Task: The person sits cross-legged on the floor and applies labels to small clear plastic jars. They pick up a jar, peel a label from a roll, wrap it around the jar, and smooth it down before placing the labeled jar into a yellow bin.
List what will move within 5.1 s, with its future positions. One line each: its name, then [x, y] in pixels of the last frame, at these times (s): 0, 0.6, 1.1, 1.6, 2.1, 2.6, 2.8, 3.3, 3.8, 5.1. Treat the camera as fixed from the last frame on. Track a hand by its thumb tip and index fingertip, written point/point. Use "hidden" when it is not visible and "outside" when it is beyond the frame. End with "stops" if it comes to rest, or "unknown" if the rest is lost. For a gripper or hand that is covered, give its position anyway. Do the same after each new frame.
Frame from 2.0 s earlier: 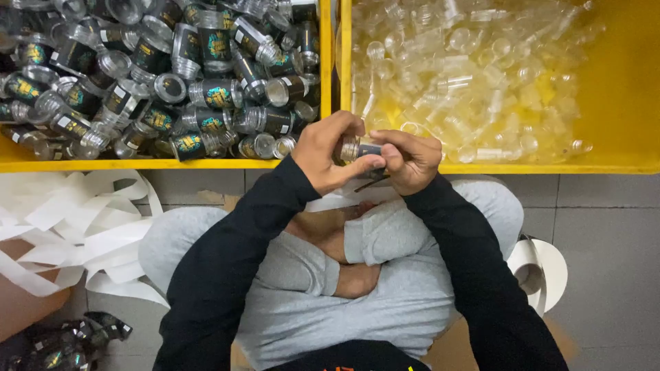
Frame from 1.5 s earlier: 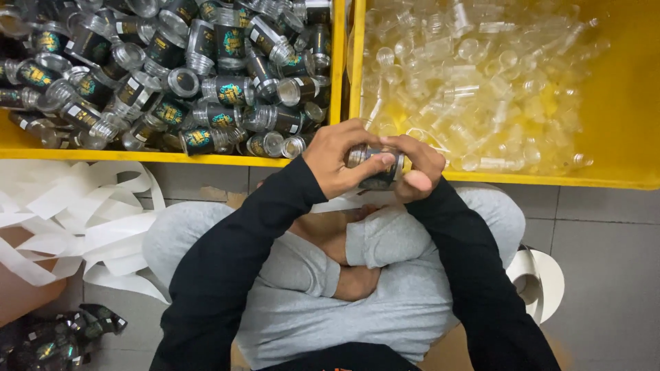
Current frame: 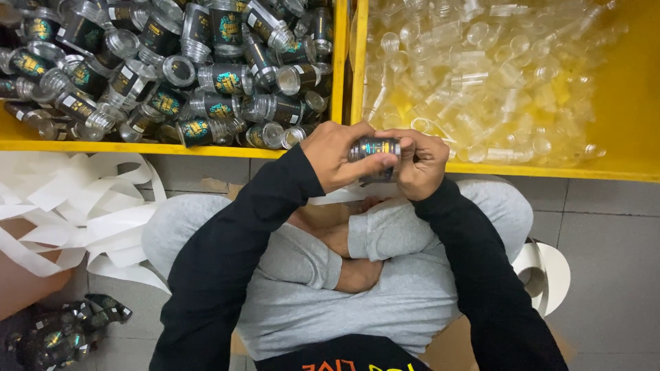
clear plastic jar with black label: [375, 153] [370, 150] [374, 154] [370, 153] [372, 145] [378, 154] [377, 152] [371, 145] [386, 134] [400, 118]
left hand: [387, 159]/[373, 146] [388, 160]/[374, 145] [391, 167]/[378, 151] [386, 169]/[373, 154] [391, 151]/[381, 136] [390, 182]/[392, 135] [383, 146]/[390, 133] [371, 148]/[384, 124] [384, 186]/[386, 105] [383, 137]/[374, 137]
right hand: [405, 136]/[376, 131] [394, 174]/[386, 131] [409, 174]/[392, 132] [396, 166]/[384, 133] [394, 169]/[390, 128] [409, 167]/[399, 132] [410, 165]/[402, 130] [394, 168]/[389, 129] [420, 148]/[413, 114] [435, 122]/[425, 112]

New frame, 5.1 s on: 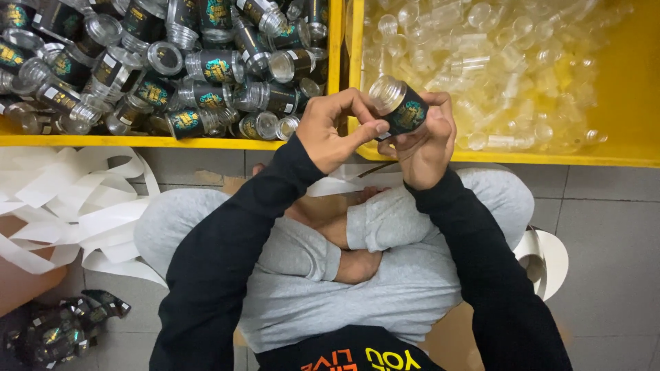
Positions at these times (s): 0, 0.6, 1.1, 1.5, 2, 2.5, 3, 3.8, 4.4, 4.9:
clear plastic jar with black label: [398, 106] [381, 107] [385, 112] [396, 112] [408, 105] [396, 109] [390, 124] [380, 127] [374, 130] outside
left hand: [380, 127]/[371, 127] [371, 119]/[358, 123] [377, 135]/[366, 120] [383, 148]/[372, 125] [380, 131]/[374, 113] [374, 116]/[367, 119] [377, 128]/[361, 115] [378, 140]/[377, 93] [374, 142]/[366, 102] [234, 15]/[222, 15]
right hand: [434, 110]/[424, 100] [405, 117]/[404, 85] [407, 118]/[397, 95] [420, 121]/[404, 99] [436, 119]/[417, 96] [424, 124]/[400, 101] [426, 128]/[391, 120] [415, 125]/[382, 124] [406, 116]/[378, 124] [398, 93]/[383, 86]

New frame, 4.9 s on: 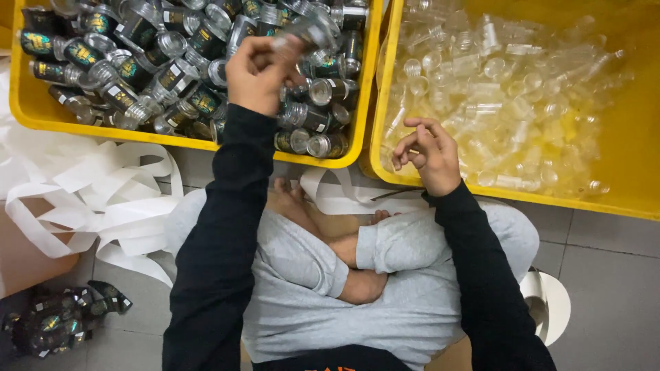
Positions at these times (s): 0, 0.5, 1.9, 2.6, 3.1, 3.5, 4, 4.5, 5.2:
clear plastic jar: hidden hidden hidden [402, 122] [411, 125] [468, 99] [454, 102] [460, 118] [507, 119]
black label with teal and gold logo: hidden hidden hidden hidden hidden hidden hidden [410, 156] [406, 118]
white backing strip with labels: [349, 198] [349, 198] [349, 198] [349, 198] [349, 198] [375, 196] [393, 199] [389, 141] [365, 99]
left hand: [293, 50]/[281, 49] [309, 69]/[304, 31] [356, 114]/[357, 95] [386, 154]/[387, 98] [397, 156]/[399, 103] [355, 205]/[356, 193] [376, 190]/[371, 192] [365, 139]/[353, 140] [354, 125]/[347, 73]
right hand: [422, 129]/[408, 122] [411, 132]/[401, 126] [417, 130]/[418, 121] [413, 148]/[427, 131] [411, 158]/[420, 104] [460, 133]/[495, 80] [447, 132]/[479, 84] [449, 151]/[481, 84] [455, 154]/[513, 97]

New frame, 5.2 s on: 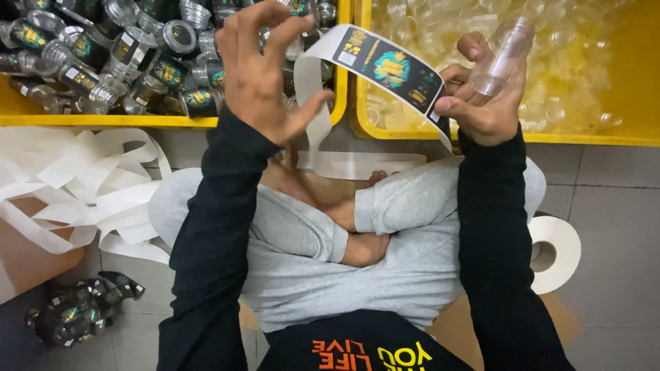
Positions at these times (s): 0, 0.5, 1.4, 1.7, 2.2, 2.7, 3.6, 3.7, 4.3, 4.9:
clear plastic jar: [502, 57] [468, 72] [447, 80] [443, 81] [439, 82] [434, 79] [426, 87] [430, 88] [415, 92] [404, 103]
black label with teal and gold logo: [388, 68] [393, 96] [387, 112] [384, 109] [381, 111] [350, 69] [241, 33] [253, 49] [307, 120] [323, 122]
white backing strip with labels: [335, 49] [359, 75] [361, 100] [375, 116] [377, 117] [360, 114] [353, 88] [329, 90] [343, 157] [343, 157]
left hand: [326, 82]/[305, 18] [399, 135]/[389, 86] [397, 143]/[397, 105] [395, 135]/[395, 107] [385, 122]/[387, 110] [332, 73]/[335, 63] [192, 39]/outside [211, 53]/[201, 2] [291, 108]/[273, 89] [334, 137]/[318, 123]
right hand: [446, 105]/[508, 29] [416, 114]/[472, 40] [397, 115]/[447, 51] [393, 115]/[446, 56] [392, 114]/[444, 57] [388, 113]/[443, 53] [385, 112]/[434, 64] [384, 115]/[432, 72] [380, 125]/[417, 47] [374, 139]/[410, 54]

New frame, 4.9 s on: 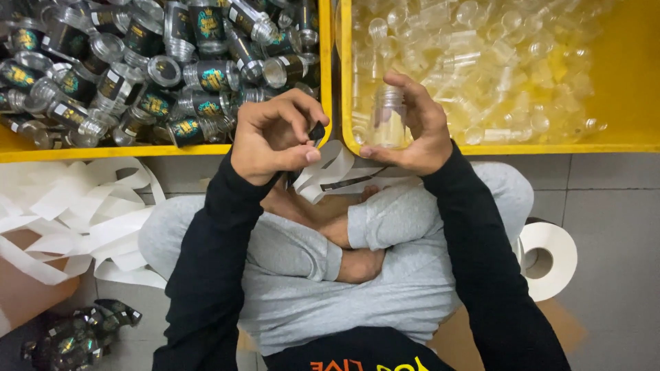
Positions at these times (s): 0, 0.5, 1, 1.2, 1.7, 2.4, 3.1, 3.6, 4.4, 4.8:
clear plastic jar: [388, 117] [383, 119] [379, 123] [377, 123] [379, 120] [381, 122] [383, 123] [380, 123] [376, 131] [376, 132]
black label with teal and gold logo: [307, 142] [318, 144] [321, 147] [320, 151] [337, 153] [322, 169] [332, 173] [275, 99] [350, 144] [350, 146]
left hand: [320, 156]/[303, 143] [334, 169]/[322, 149] [341, 169]/[334, 140] [340, 165]/[334, 136] [320, 143]/[314, 139] [322, 188]/[311, 165] [354, 199]/[352, 154] [305, 135]/[268, 92] [360, 163]/[356, 149] [358, 164]/[357, 150]
right hand: [361, 153]/[390, 70] [362, 158]/[379, 76] [357, 159]/[374, 79] [356, 159]/[373, 80] [359, 156]/[376, 77] [359, 158]/[377, 81] [362, 160]/[377, 85] [358, 159]/[374, 90] [365, 166]/[367, 98] [362, 166]/[367, 100]

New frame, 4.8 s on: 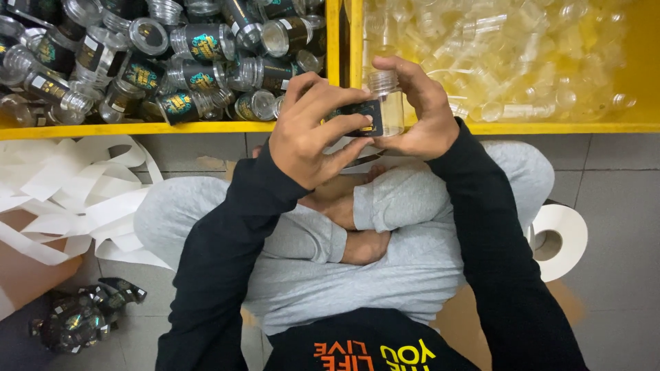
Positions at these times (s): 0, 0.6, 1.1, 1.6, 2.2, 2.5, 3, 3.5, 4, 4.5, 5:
right hand: [369, 141]/[377, 65] [368, 142]/[376, 68] [366, 145]/[375, 69] [364, 149]/[371, 67] [377, 146]/[379, 57] [397, 148]/[386, 51] [395, 149]/[384, 57] [393, 151]/[383, 56] [396, 149]/[383, 58] [392, 148]/[389, 65] [389, 146]/[387, 65]

